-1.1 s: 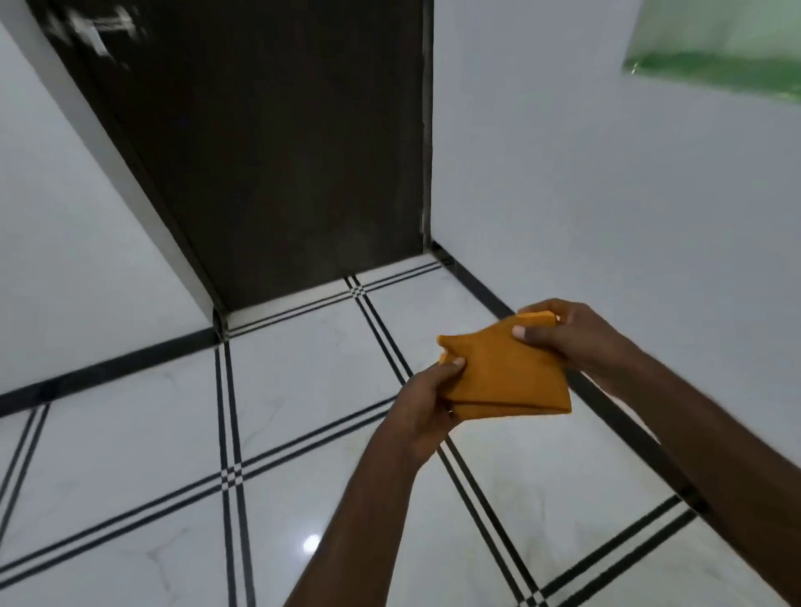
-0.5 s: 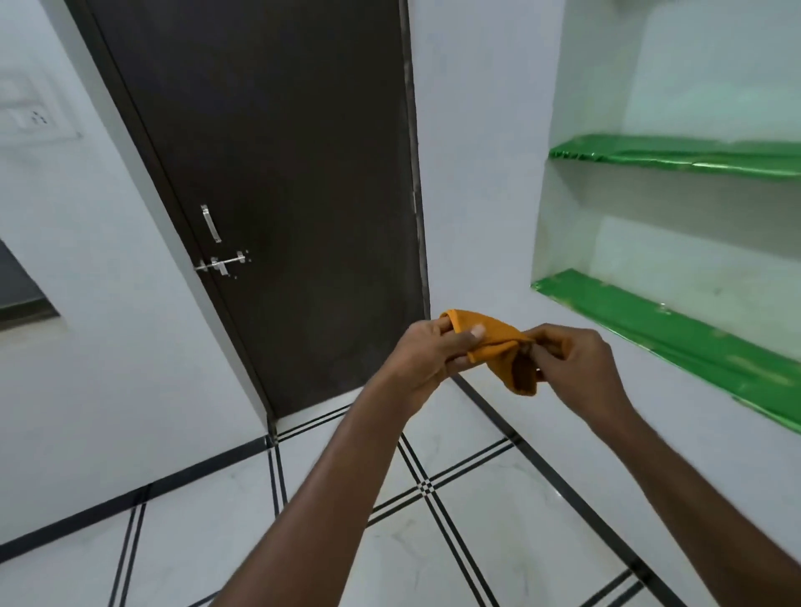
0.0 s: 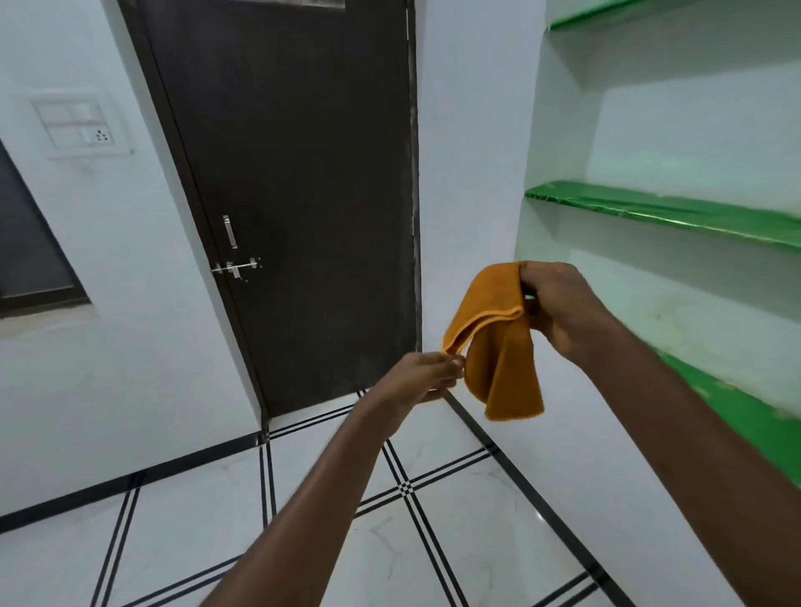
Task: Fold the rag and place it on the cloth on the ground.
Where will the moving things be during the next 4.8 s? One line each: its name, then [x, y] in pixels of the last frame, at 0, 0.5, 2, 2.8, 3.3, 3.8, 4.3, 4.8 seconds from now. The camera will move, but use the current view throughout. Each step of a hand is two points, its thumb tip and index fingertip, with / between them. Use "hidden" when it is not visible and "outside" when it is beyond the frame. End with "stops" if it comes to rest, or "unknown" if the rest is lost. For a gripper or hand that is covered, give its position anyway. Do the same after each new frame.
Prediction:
orange rag: [498, 338] [433, 389] [544, 335] [584, 277] [559, 378] [595, 428] [603, 395] [593, 473]
left hand: [461, 361]/[465, 368] [417, 348]/[423, 351] [398, 248]/[408, 240] [421, 186]/[418, 200] [453, 283]/[448, 301] [608, 329]/[584, 339] [573, 291]/[558, 289] [510, 399]/[508, 399]
right hand: [513, 272]/[494, 279] [485, 326]/[493, 333] [740, 251]/[746, 255] outside [692, 297]/[701, 286] [661, 341]/[646, 289] [689, 378]/[578, 393] [626, 449]/[609, 441]

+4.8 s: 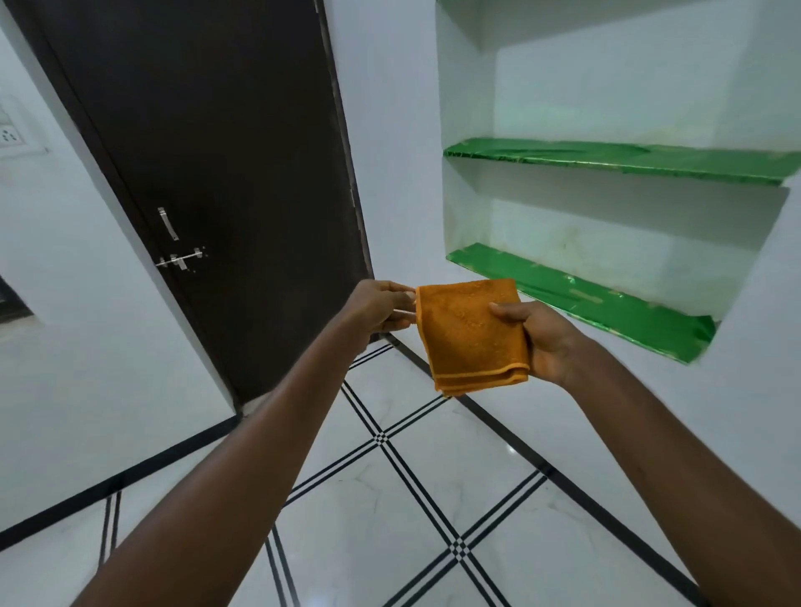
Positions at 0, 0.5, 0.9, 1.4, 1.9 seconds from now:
orange rag: [472, 335] [683, 526] hidden hidden hidden
left hand: [412, 297]/[413, 300] [587, 419]/[597, 426] unknown
right hand: [486, 310]/[481, 312] [721, 493]/[721, 495] unknown

